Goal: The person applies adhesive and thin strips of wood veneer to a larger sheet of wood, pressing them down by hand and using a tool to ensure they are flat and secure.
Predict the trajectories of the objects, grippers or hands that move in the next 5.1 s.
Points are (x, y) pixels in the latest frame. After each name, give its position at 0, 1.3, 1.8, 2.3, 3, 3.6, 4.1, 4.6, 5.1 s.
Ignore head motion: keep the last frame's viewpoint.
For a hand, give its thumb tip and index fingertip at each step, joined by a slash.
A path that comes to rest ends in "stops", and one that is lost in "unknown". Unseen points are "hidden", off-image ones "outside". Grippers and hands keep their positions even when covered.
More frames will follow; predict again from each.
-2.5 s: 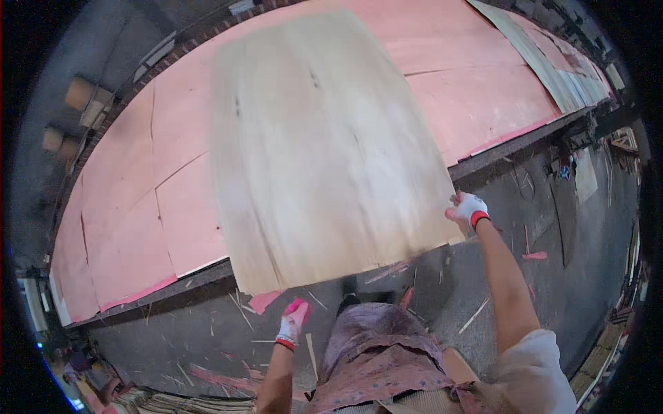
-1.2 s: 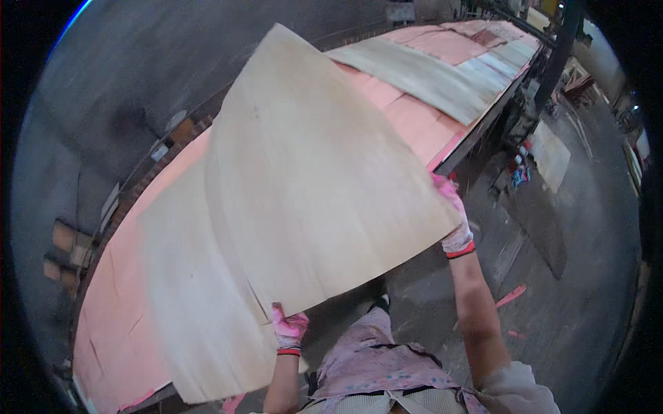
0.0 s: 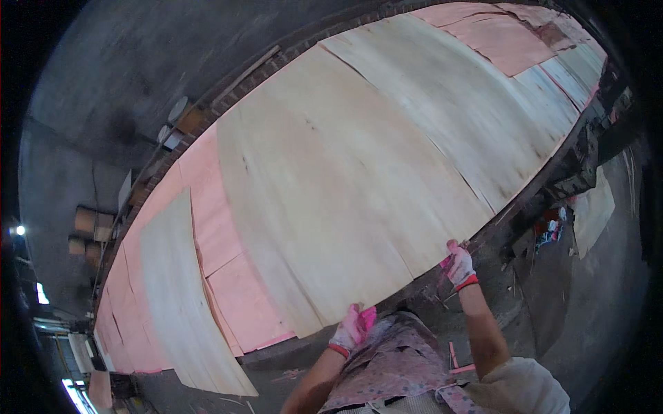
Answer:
pale wood veneer sheet: (337, 186) (341, 194) (322, 202) (314, 169) stops
pale wood veneer sheet: (178, 295) (178, 295) (178, 295) (200, 312) (192, 323) (219, 276) (228, 249) (227, 245) (222, 247)
left hand: (352, 304)/(362, 303) (358, 293)/(367, 293) (317, 323)/(324, 325) (249, 386)/(252, 394) (229, 402)/(233, 406) (221, 370)/(230, 363) (215, 352)/(223, 345) (229, 344)/(237, 346) (231, 367)/(242, 370)
right hand: (451, 243)/(450, 243) (450, 244)/(453, 245) (418, 239)/(418, 236) (271, 352)/(273, 345) (219, 365)/(226, 358) (243, 314)/(253, 303) (274, 269)/(281, 263) (275, 278)/(286, 264) (253, 307)/(249, 297)

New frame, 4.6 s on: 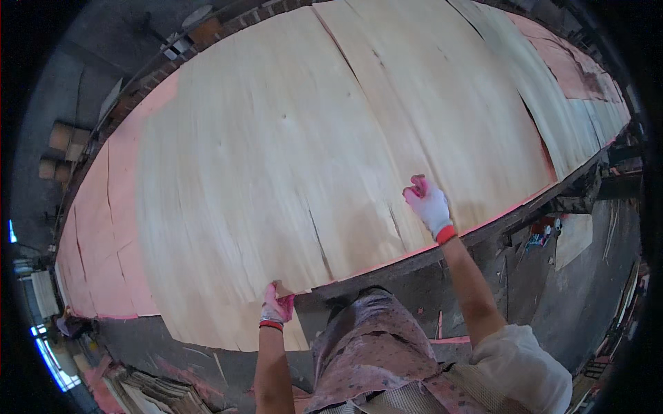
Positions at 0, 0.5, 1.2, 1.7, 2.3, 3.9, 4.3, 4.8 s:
pale wood veneer sheet: (290, 150) (276, 154) stops
pale wood veneer sheet: (186, 243) (186, 243) (220, 247) (170, 252) (119, 264) (179, 210) (169, 206) (166, 208)
flat metal veneer knife: hidden hidden hidden hidden hidden (240, 313) (242, 297) (245, 267)
left hand: (271, 280)/(280, 283) (270, 313)/(282, 316) (193, 336)/(198, 329) (136, 356)/(137, 356) (104, 349)/(108, 348) (153, 311)/(156, 312) (154, 306)/(156, 307) (153, 318)/(158, 323)
right hand: (405, 193)/(413, 181) (373, 225)/(369, 211) (316, 328)/(325, 320) (273, 356)/(286, 344) (152, 308)/(157, 300) (230, 287)/(240, 281) (237, 274)/(242, 270) (226, 267)/(234, 265)

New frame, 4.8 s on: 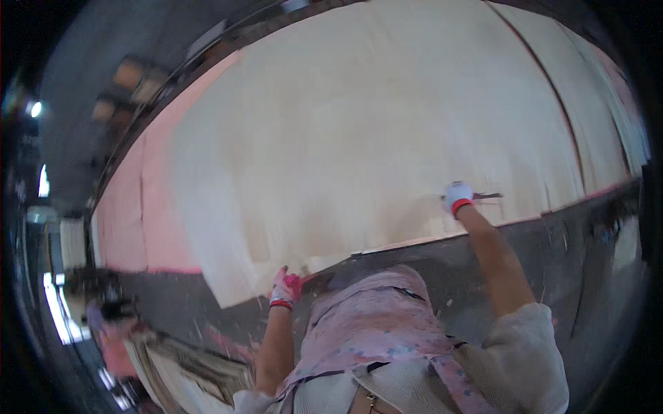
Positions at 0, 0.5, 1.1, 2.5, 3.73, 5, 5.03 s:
pale wood veneer sheet: (337, 129) (349, 135) stops
pale wood veneer sheet: (205, 202) (205, 202) (195, 211) (197, 187) (219, 195) stops
flat metal veneer knife: (474, 196) hidden hidden hidden hidden (240, 243) (240, 243)
left hand: (282, 266)/(287, 273) (273, 306)/(279, 313) (227, 295)/(234, 291) (190, 263)/(193, 262) (243, 274)/(244, 278) (243, 275)/(243, 272) (243, 272)/(243, 269)
right hand: (446, 196)/(454, 195) (402, 204)/(403, 196) (346, 262)/(343, 262) (265, 254)/(272, 252) (338, 279)/(339, 280) (239, 262)/(228, 250) (241, 261)/(229, 250)

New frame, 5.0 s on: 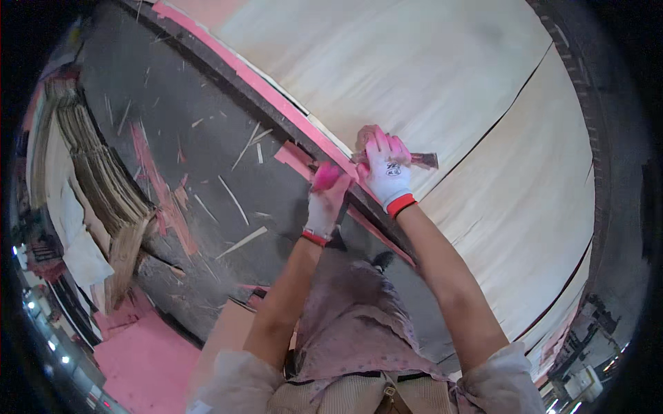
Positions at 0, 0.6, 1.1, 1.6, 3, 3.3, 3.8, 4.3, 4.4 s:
flat metal veneer knife: (404, 159) (414, 150) hidden hidden (479, 319) (499, 322) (513, 322) (528, 322) (526, 317)
thin pale veneer strip: hidden hidden hidden hidden (502, 286) (508, 283) (519, 276) (514, 280) (513, 281)
left hand: (347, 179)/(345, 169) (339, 160)/(339, 161) (333, 156)/(322, 148) (442, 174)/(438, 192) (469, 293)/(479, 288) (474, 294)/(480, 290) (477, 292)/(483, 281) (515, 287)/(509, 284) (511, 289)/(506, 285)
right hand: (365, 166)/(369, 139) (381, 147)/(394, 119) (380, 245)/(383, 230) (413, 299)/(417, 287) (485, 305)/(482, 304) (498, 312)/(498, 310) (505, 319)/(505, 318) (527, 323)/(532, 316) (527, 315)/(533, 312)

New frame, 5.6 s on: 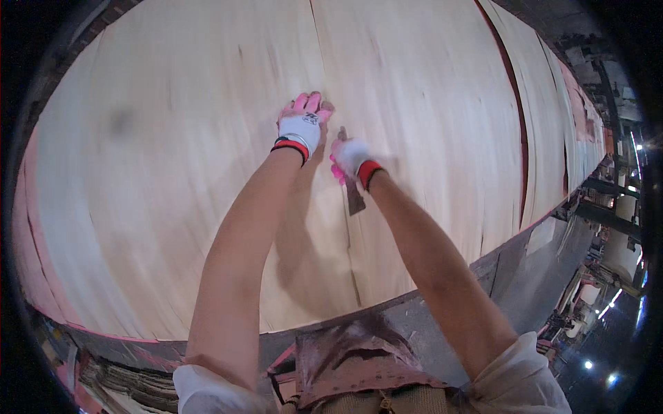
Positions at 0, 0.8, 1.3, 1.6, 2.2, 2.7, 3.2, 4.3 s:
flat metal veneer knife: (350, 176) (382, 242) (361, 330) (340, 405) (355, 403) outside outside outside
thin pale veneer strip: (337, 228) (337, 228) (330, 325) (325, 387) hidden hidden hidden hidden
left hand: (321, 121)/(326, 109) (315, 129)/(309, 108) (335, 360)/(321, 341) (357, 412)/(346, 407) outside outside outside outside
right hand: (334, 147)/(330, 156) (365, 244)/(383, 226) (344, 342)/(341, 324) (338, 411)/(326, 408) (349, 409)/(342, 404) outside outside outside

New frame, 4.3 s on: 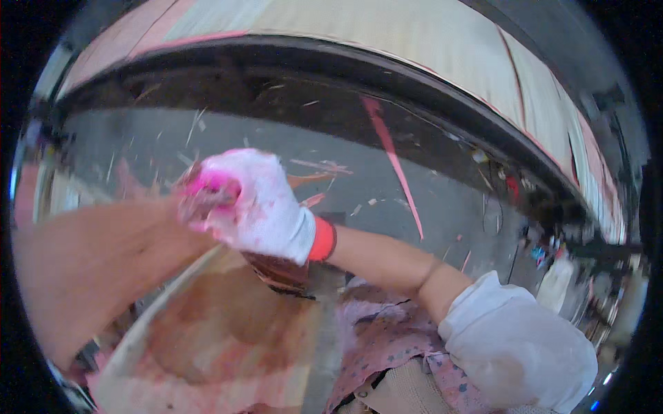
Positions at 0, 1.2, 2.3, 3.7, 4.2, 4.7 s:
flat metal veneer knife: (212, 197) hidden hidden (560, 147) (567, 146) (546, 137)
salmon-pink veneer sheet: (104, 264) hidden (549, 104) (557, 105) (559, 99) (559, 99)
left hand: (235, 395)/(216, 396) (578, 81)/(577, 88) (510, 81)/(509, 88) (529, 99)/(526, 103) (534, 119)/(529, 116) (527, 114)/(527, 103)

